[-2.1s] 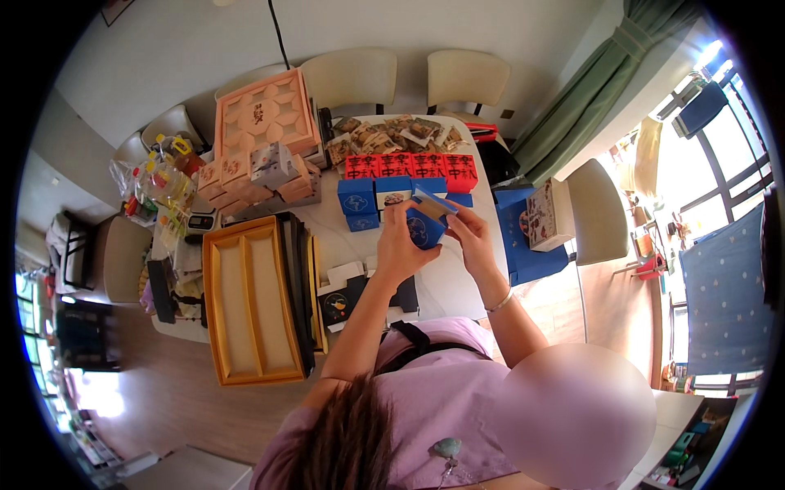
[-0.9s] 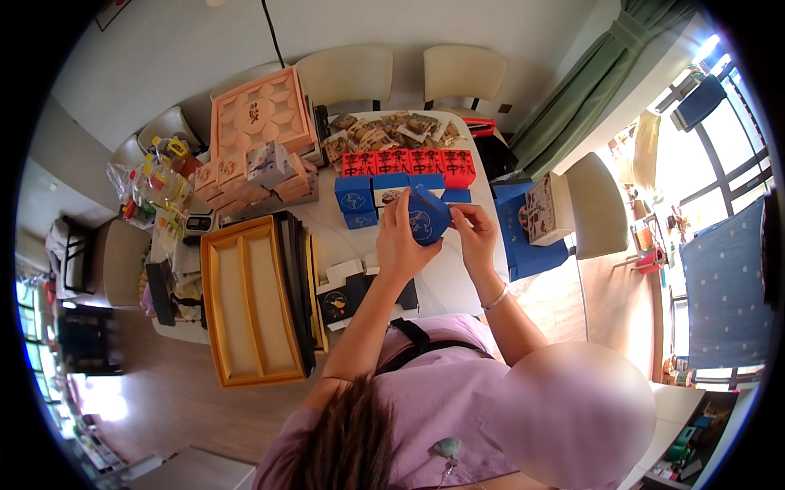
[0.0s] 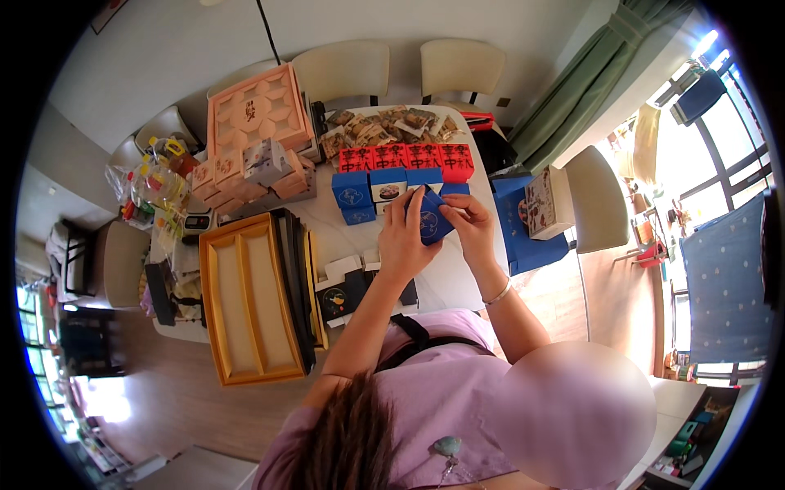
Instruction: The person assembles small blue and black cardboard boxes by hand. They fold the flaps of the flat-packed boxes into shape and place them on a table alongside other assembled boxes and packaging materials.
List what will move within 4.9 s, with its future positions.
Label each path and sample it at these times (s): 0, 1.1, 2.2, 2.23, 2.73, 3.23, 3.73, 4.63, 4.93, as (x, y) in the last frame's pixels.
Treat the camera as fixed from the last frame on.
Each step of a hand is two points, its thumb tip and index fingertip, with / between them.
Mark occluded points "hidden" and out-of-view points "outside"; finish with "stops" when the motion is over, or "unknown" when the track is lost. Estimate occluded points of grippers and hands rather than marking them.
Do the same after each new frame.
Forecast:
small blue and white cardboard box: (433, 217) (436, 224) (437, 230) (442, 230) (465, 188) (460, 186) stops
left hand: (436, 237)/(422, 188) (422, 233)/(415, 203) (413, 222)/(425, 235) (416, 223)/(426, 236) (405, 211)/(411, 184) (405, 215)/(409, 185) (352, 254)/(344, 238) (356, 274)/(347, 258) (347, 300)/(322, 281)
right hand: (443, 209)/(445, 199) (436, 249)/(446, 198) (454, 241)/(458, 211) (454, 242)/(455, 211) (475, 201)/(476, 178) (469, 197)/(480, 182) (474, 214)/(483, 208) (468, 202)/(475, 193) (447, 252)/(446, 252)

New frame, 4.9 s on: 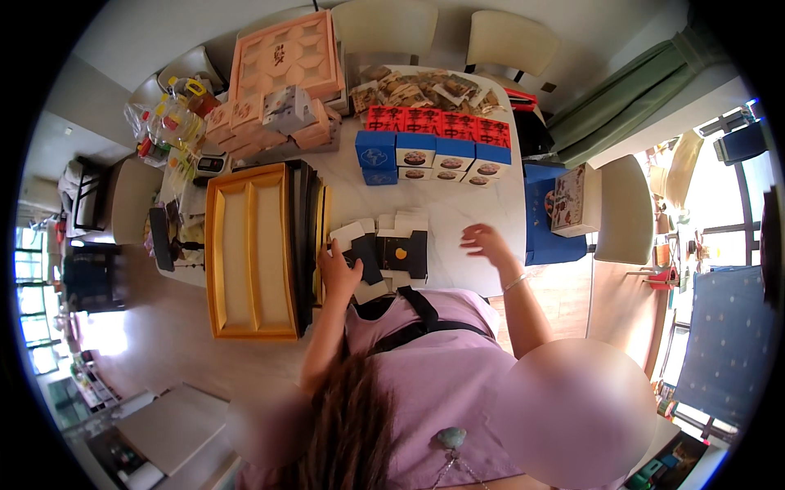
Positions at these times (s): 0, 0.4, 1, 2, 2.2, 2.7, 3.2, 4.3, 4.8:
small black cardboard box with yellow moon: (402, 254) (401, 253) (421, 236) (470, 201) (507, 205) (489, 216) (491, 232) (434, 278) (472, 222)
left hand: (354, 261)/(332, 238) (375, 266)/(366, 249) (392, 230)/(393, 225) (434, 186)/(434, 151) (448, 199)/(444, 145) (455, 206)/(441, 155) (456, 212)/(456, 190) (442, 198)/(447, 186) (474, 250)/(461, 167)
right hand: (467, 230)/(466, 230) (419, 248)/(425, 247) (442, 230)/(441, 229) (470, 203)/(465, 168) (506, 198)/(495, 146) (491, 200)/(486, 174) (500, 191)/(487, 177) (473, 208)/(465, 195) (510, 181)/(511, 167)

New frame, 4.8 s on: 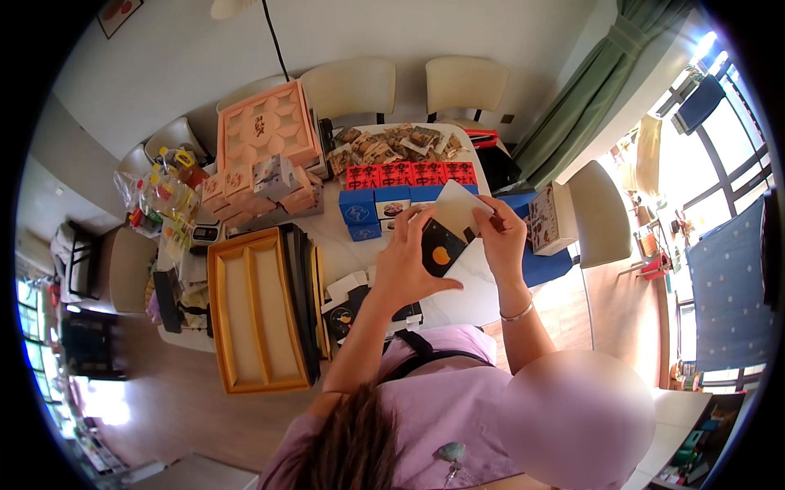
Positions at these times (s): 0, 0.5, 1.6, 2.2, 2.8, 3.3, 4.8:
small black cardboard box with yellow moon: (443, 243) (445, 240) (445, 235) (447, 240) (446, 249) (458, 252) (438, 262)
left hand: (457, 277)/(431, 206) (450, 263)/(436, 214) (446, 258)/(429, 199) (448, 259)/(434, 202) (450, 266)/(443, 221) (457, 268)/(471, 216) (422, 241)/(435, 251)
right hand: (476, 210)/(476, 198) (463, 223)/(454, 219) (464, 222)/(462, 215) (456, 226)/(456, 219) (452, 259)/(453, 234) (467, 233)/(460, 217) (463, 241)/(450, 235)

